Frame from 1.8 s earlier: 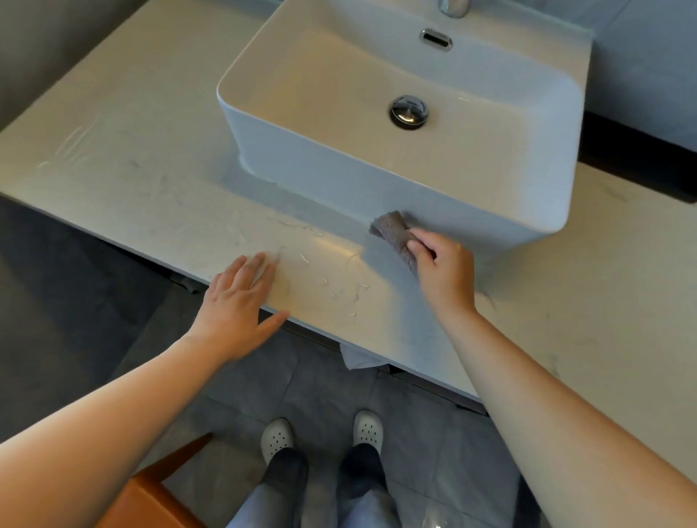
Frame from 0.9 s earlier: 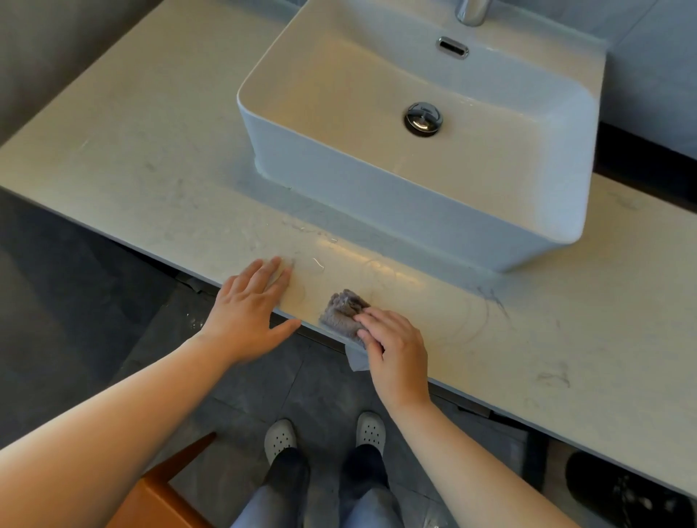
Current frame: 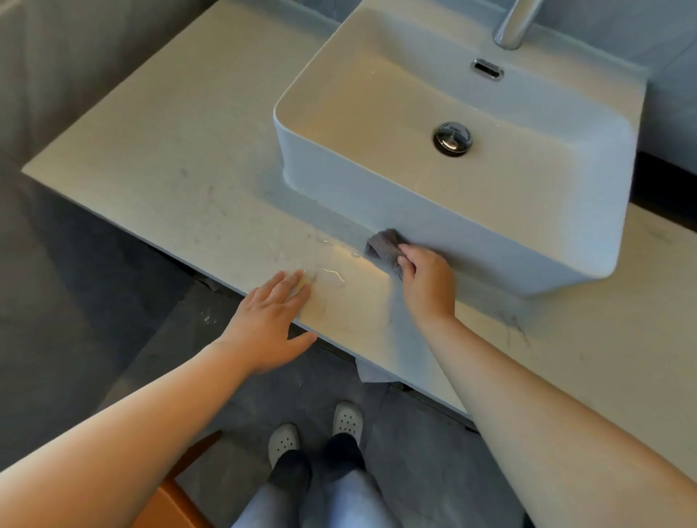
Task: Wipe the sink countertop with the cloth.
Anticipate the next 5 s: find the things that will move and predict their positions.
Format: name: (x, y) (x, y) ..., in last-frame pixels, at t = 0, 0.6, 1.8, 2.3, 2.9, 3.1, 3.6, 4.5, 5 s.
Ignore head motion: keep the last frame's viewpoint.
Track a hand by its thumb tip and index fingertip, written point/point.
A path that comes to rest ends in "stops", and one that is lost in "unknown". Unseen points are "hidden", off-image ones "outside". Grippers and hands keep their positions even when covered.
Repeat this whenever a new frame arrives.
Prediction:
gray cleaning cloth: (386, 249) (353, 272) (338, 225) (310, 268) (286, 311) (299, 301) (347, 227) (297, 238) (243, 301)
left hand: (319, 329)/(310, 275) (315, 325)/(300, 274) (268, 299)/(241, 254) (269, 303)/(243, 253) (236, 304)/(243, 260) (230, 307)/(238, 262) (223, 278)/(220, 236) (219, 270)/(224, 240) (194, 258)/(193, 221)
right hand: (406, 259)/(401, 247) (370, 286)/(368, 273) (354, 240)/(352, 227) (326, 289)/(322, 270) (300, 327)/(296, 310) (308, 301)/(310, 285) (357, 241)/(359, 227) (311, 254)/(310, 239) (258, 307)/(252, 291)

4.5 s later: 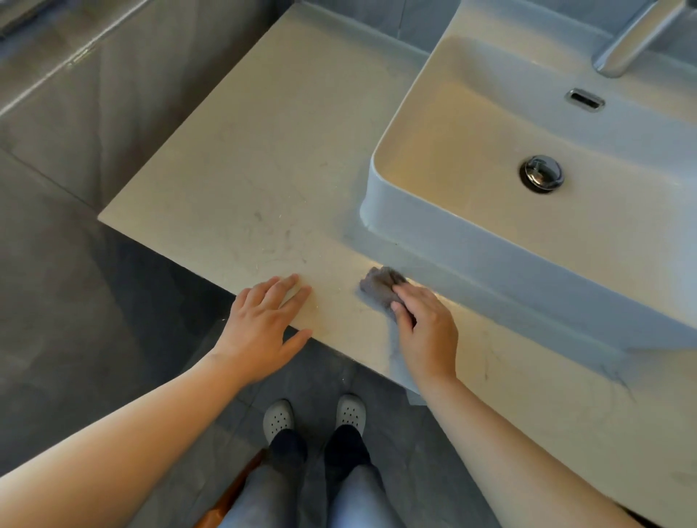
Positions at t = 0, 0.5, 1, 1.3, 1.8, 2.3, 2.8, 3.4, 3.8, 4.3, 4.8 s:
gray cleaning cloth: (382, 287) (337, 363) (398, 251) (378, 244) (342, 287) (342, 335) (408, 263) (333, 246) (275, 320) (340, 215) (276, 265)
left hand: (311, 329)/(305, 289) (282, 314)/(275, 271) (280, 314)/(272, 264) (280, 318)/(271, 265) (278, 319)/(271, 265) (277, 318)/(272, 263) (280, 316)/(272, 263) (251, 292)/(246, 253) (225, 285)/(219, 243) (223, 289)/(220, 246) (217, 287)/(220, 244)
right hand: (398, 305)/(395, 288) (354, 370)/(346, 352) (414, 266)/(412, 251) (393, 259)/(391, 244) (359, 303)/(354, 285) (356, 338)/(353, 318) (420, 282)/(420, 264) (350, 261)/(346, 244) (295, 327)/(285, 312) (355, 228)/(353, 215) (291, 282)/(288, 265)

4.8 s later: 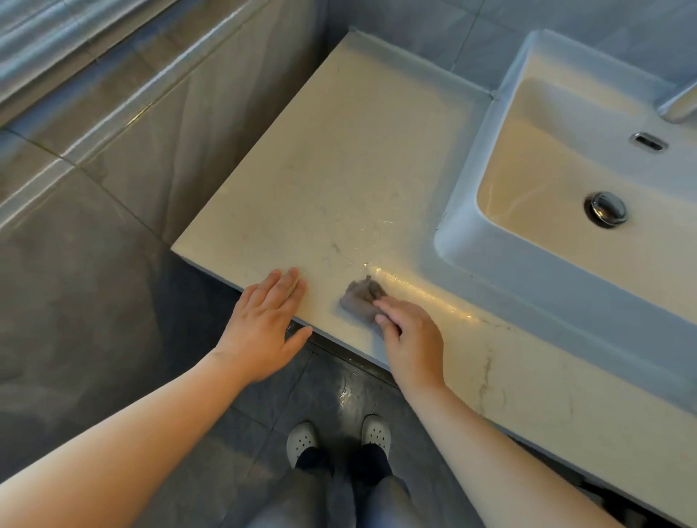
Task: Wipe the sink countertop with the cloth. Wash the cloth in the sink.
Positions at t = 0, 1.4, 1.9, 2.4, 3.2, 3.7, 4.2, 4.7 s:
gray cleaning cloth: (363, 299) outside outside outside (695, 175) (689, 182) outside outside
left hand: (312, 325)/(303, 277) outside/(683, 163) outside outside outside/(681, 167) (694, 181)/(686, 166) outside outside/(687, 193)
right hand: (380, 317)/(375, 299) outside outside outside outside outside/(675, 188) outside outside

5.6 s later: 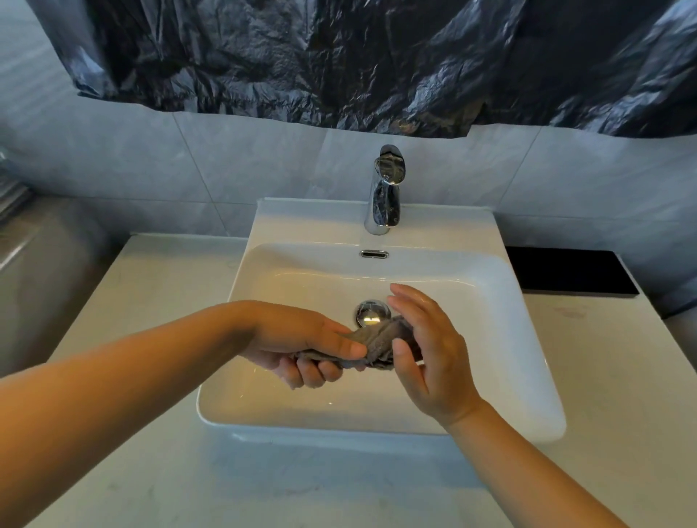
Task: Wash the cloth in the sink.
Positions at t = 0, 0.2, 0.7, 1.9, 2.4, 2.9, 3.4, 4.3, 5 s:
gray cleaning cloth: (377, 342) (367, 348) (371, 343) (372, 327) (376, 329) (373, 331) (326, 345) outside (43, 344)
left hand: (366, 354)/(358, 368) (372, 361)/(361, 372) (371, 358)/(355, 336) (388, 346)/(357, 354) (375, 340)/(356, 327) (385, 345)/(365, 334) (310, 324)/(318, 345) outside outside
right hand: (397, 328)/(387, 295) (384, 306)/(377, 328) (376, 311)/(377, 337) (386, 290)/(389, 333) (383, 303)/(381, 332) (389, 306)/(384, 321) (362, 354)/(356, 356) (21, 357)/(50, 327) (83, 303)/(66, 303)

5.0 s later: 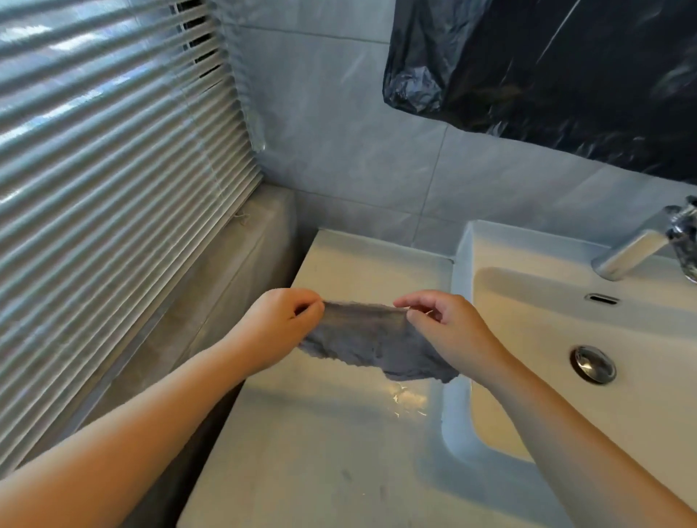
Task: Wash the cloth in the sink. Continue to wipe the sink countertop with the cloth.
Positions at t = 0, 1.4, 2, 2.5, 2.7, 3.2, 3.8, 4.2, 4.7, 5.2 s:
gray cleaning cloth: (372, 339) (342, 287) (349, 321) (349, 328) (358, 321) (361, 313) (416, 283) (439, 248) (432, 261) (396, 277)
left hand: (318, 301)/(316, 321) (311, 279)/(308, 255) (322, 300)/(324, 290) (329, 332)/(329, 294) (330, 326)/(338, 310) (348, 304)/(353, 305) (336, 285)/(338, 284) (323, 267)/(323, 262) (318, 267)/(305, 254) (318, 269)/(305, 254)
right hand: (407, 308)/(389, 303) (387, 276)/(388, 279) (377, 304)/(388, 268) (375, 345)/(370, 307) (389, 324)/(385, 315) (388, 295)/(378, 305) (420, 261)/(424, 265) (443, 232)/(450, 237) (432, 255)/(435, 260) (394, 277)/(392, 272)

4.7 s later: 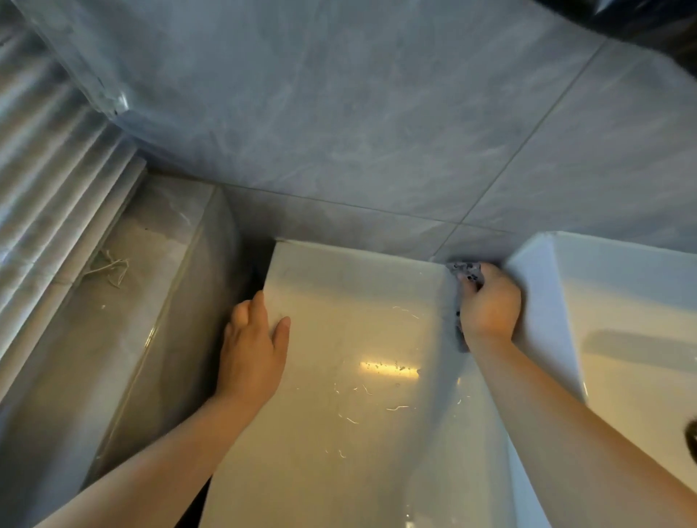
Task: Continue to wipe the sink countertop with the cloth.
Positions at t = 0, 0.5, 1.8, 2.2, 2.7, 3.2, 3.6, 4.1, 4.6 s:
gray cleaning cloth: (463, 285) (417, 325) (388, 336) (386, 263) (369, 302) (376, 267) (345, 254) (334, 314) (315, 252)
right hand: (464, 274)/(468, 283) (414, 325)/(410, 317) (390, 343)/(381, 331) (398, 269)/(389, 253) (376, 310)/(367, 291) (373, 270)/(370, 257) (342, 255)/(343, 253) (331, 313)/(332, 312) (324, 259)/(314, 247)

